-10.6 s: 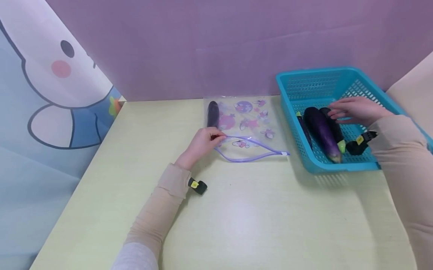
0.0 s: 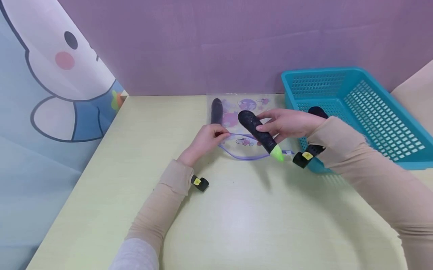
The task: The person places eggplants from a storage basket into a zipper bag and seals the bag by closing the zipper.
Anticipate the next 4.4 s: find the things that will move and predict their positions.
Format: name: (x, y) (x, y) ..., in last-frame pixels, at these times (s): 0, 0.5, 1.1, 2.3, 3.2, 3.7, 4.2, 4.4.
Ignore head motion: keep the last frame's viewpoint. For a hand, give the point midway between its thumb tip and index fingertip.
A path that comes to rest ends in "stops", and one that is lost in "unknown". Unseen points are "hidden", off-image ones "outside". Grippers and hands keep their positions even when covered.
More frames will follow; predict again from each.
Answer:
dark eggplant with bright green stem: (259, 133) (254, 145) (254, 158) (239, 146) (243, 129) (237, 122) (236, 120) (233, 119)
right hand: (255, 122) (248, 135) (248, 148) (238, 139) (239, 126) (235, 120) (231, 120) (229, 121)

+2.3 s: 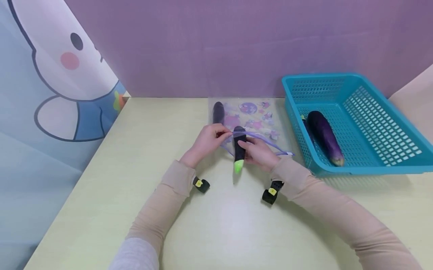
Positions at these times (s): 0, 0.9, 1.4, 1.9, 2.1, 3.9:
dark eggplant with bright green stem: (239, 148) (244, 131) (238, 125) (237, 122) (235, 121) hidden
right hand: (239, 141) (241, 129) (236, 122) (233, 123) (230, 123) unknown

